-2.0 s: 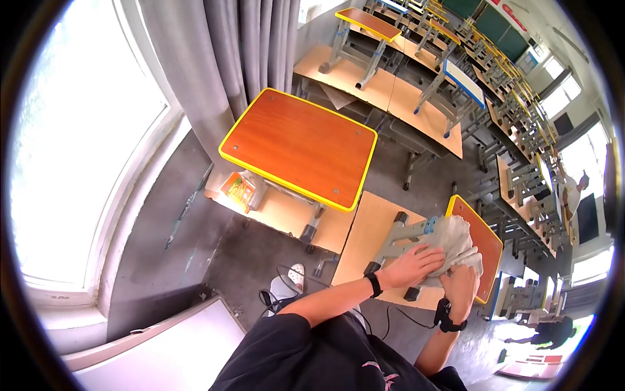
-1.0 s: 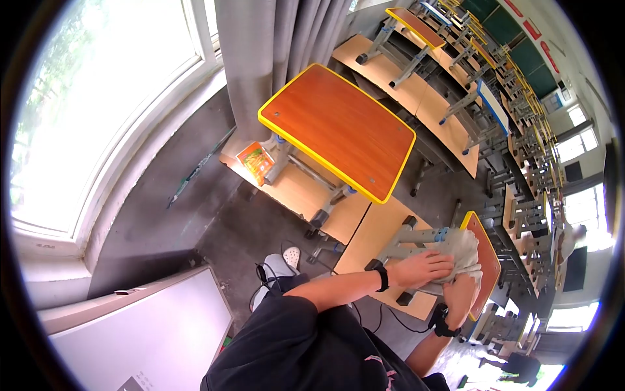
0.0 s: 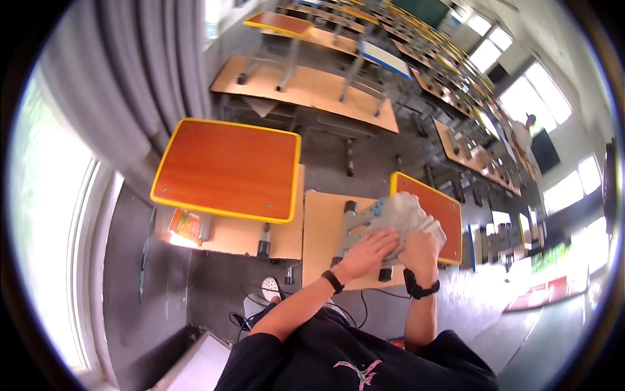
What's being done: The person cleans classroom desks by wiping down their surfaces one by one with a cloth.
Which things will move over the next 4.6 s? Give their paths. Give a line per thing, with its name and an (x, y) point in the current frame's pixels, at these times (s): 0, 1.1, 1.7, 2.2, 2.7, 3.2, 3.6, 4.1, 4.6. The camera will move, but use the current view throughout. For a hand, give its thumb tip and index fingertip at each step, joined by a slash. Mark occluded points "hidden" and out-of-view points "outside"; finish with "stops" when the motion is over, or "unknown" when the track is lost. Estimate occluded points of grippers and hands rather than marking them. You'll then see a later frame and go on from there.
gray cleaning cloth: (406, 219) (415, 236) (451, 231) (452, 225) (444, 226) (436, 228) stops
left hand: (385, 264)/(401, 247) (395, 270)/(411, 251) (448, 257)/(452, 231) (452, 251)/(455, 226) (446, 251)/(450, 226) (441, 237)/(436, 234) (436, 223)/(433, 238) (432, 218)/(438, 236) (432, 215)/(439, 230)
right hand: (409, 256)/(412, 253) (409, 314)/(408, 301) (454, 317)/(454, 310) (472, 278)/(469, 273) (468, 251)/(461, 247) (475, 208)/(468, 206) (468, 203)/(461, 202) (456, 174)/(446, 172) (444, 172)/(434, 173)

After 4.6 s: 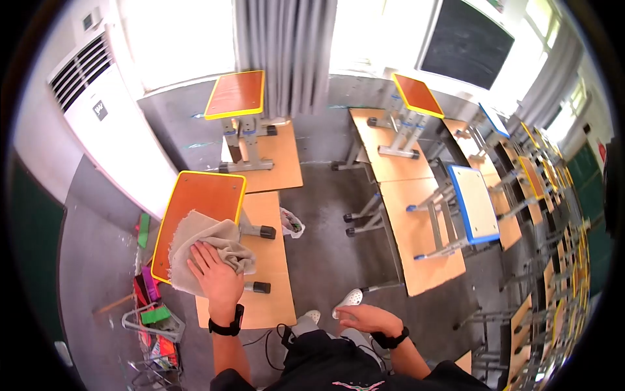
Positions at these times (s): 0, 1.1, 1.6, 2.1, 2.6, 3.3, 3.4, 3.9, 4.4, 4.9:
gray cleaning cloth: (208, 247) (228, 205) (337, 162) (397, 114) (401, 104) (425, 87) (426, 87) (419, 92) (420, 93) (415, 92)
left hand: (240, 269)/(204, 244) (241, 209)/(234, 191) (334, 163)/(332, 152) (392, 134)/(398, 116) (389, 95)/(386, 94) (414, 70)/(414, 68) (413, 70)/(413, 68) (402, 79)/(403, 78) (409, 98)/(419, 96) (398, 88)/(408, 87)
right hand: (341, 323)/(337, 310) (378, 237)/(373, 232) (349, 177)/(341, 174) (406, 116)/(395, 111) (419, 102)/(402, 99) (434, 108)/(445, 108) (436, 109)/(446, 107) (433, 105)/(441, 110) (427, 102)/(436, 102) (403, 93)/(416, 95)

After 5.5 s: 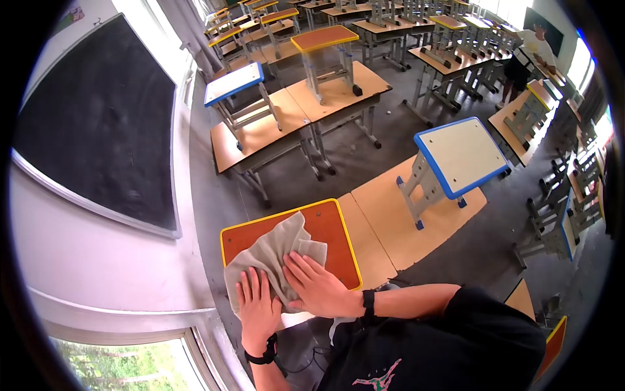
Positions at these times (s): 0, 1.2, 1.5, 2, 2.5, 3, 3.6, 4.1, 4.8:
gray cleaning cloth: (274, 261) (308, 254) (304, 233) (269, 233) (248, 248) (262, 283) (320, 267) (317, 253) (271, 250)
left hand: (274, 299)/(260, 273) (335, 275)/(326, 247) (325, 255)/(320, 225) (278, 251)/(268, 224) (249, 281)/(232, 259) (285, 318)/(257, 299) (344, 297)/(323, 275) (339, 270)/(323, 240) (270, 252)/(255, 227)
right hand: (289, 305)/(288, 268) (347, 286)/(340, 254) (333, 267)/(332, 234) (284, 259)/(280, 224) (257, 288)/(245, 254) (297, 325)/(273, 295) (354, 306)/(339, 272) (336, 274)/(331, 236) (260, 259)/(264, 224)

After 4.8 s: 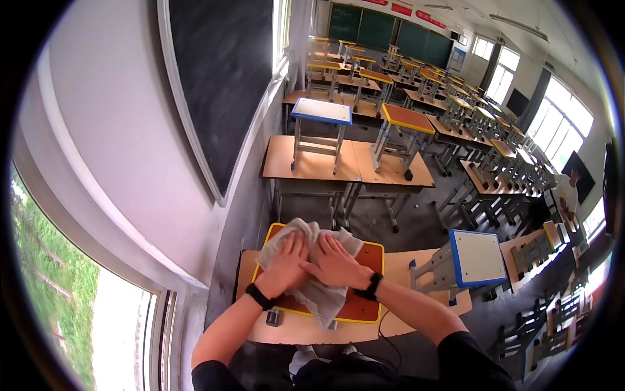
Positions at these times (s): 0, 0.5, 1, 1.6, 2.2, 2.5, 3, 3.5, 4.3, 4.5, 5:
gray cleaning cloth: (311, 264) (282, 270) (296, 288) (363, 283) (356, 273) (353, 288) (432, 336) (475, 336) (486, 260) (482, 260) (487, 255)
left hand: (306, 265)/(305, 239) (272, 292)/(257, 267) (301, 331)/(284, 305) (363, 311)/(368, 285) (366, 301)/(366, 273) (373, 318)/(375, 292) (412, 330)/(410, 326) (477, 325)/(473, 320) (474, 281)/(471, 270) (480, 288)/(470, 266) (500, 281)/(482, 258)
right hand: (303, 266)/(316, 240) (261, 295)/(265, 258) (299, 339)/(293, 303) (372, 315)/(378, 285) (364, 299)/(377, 272) (377, 310)/(377, 300) (446, 333)/(441, 331) (483, 344)/(485, 337) (492, 284)/(497, 266) (489, 287)/(495, 264) (491, 285)/(491, 259)

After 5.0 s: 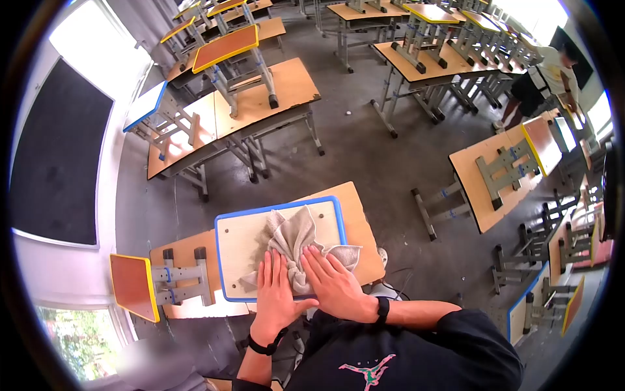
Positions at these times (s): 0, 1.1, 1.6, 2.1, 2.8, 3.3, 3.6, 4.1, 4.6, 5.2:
gray cleaning cloth: (295, 248) (314, 256) (245, 263) (243, 222) (317, 226) (303, 240) (251, 254) (247, 260) (275, 260) (313, 254)
left hand: (320, 301)/(280, 257) (336, 312)/(304, 267) (272, 312)/(232, 275) (262, 264)/(228, 228) (357, 275)/(314, 227) (336, 299)/(303, 251) (290, 302)/(250, 260) (280, 310)/(236, 272) (316, 310)/(265, 279) (352, 292)/(300, 270)
right hand: (308, 301)/(306, 256) (327, 304)/(333, 267) (257, 317)/(252, 270) (251, 263)/(250, 218) (335, 265)/(340, 216) (318, 290)/(328, 236) (269, 294)/(267, 243) (261, 307)/(254, 260) (305, 306)/(288, 268) (340, 283)/(321, 262)

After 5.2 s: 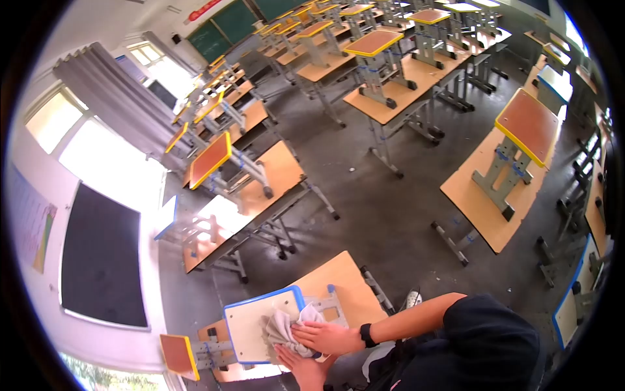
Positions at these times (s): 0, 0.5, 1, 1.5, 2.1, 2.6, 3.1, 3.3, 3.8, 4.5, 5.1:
gray cleaning cloth: (290, 331) (296, 325) (305, 328) (309, 323) (304, 329) (296, 322) (290, 319) (290, 318) (267, 323) (241, 325) (213, 307)
left hand: (337, 356)/(284, 344) (331, 334)/(291, 335) (330, 340)/(298, 338) (330, 322)/(293, 344) (320, 313)/(295, 344) (314, 301)/(289, 327) (306, 295)/(281, 319) (295, 296)/(278, 321) (271, 303)/(257, 323) (241, 315)/(235, 331) (206, 308)/(211, 319)
right hand: (315, 352)/(291, 338) (325, 332)/(310, 325) (356, 346)/(346, 340) (426, 249)/(425, 250) (431, 226)/(436, 226) (385, 198)/(388, 197) (340, 211)/(344, 213) (333, 200)/(336, 202) (308, 218)/(311, 218) (277, 230)/(279, 228) (236, 270)/(241, 272)

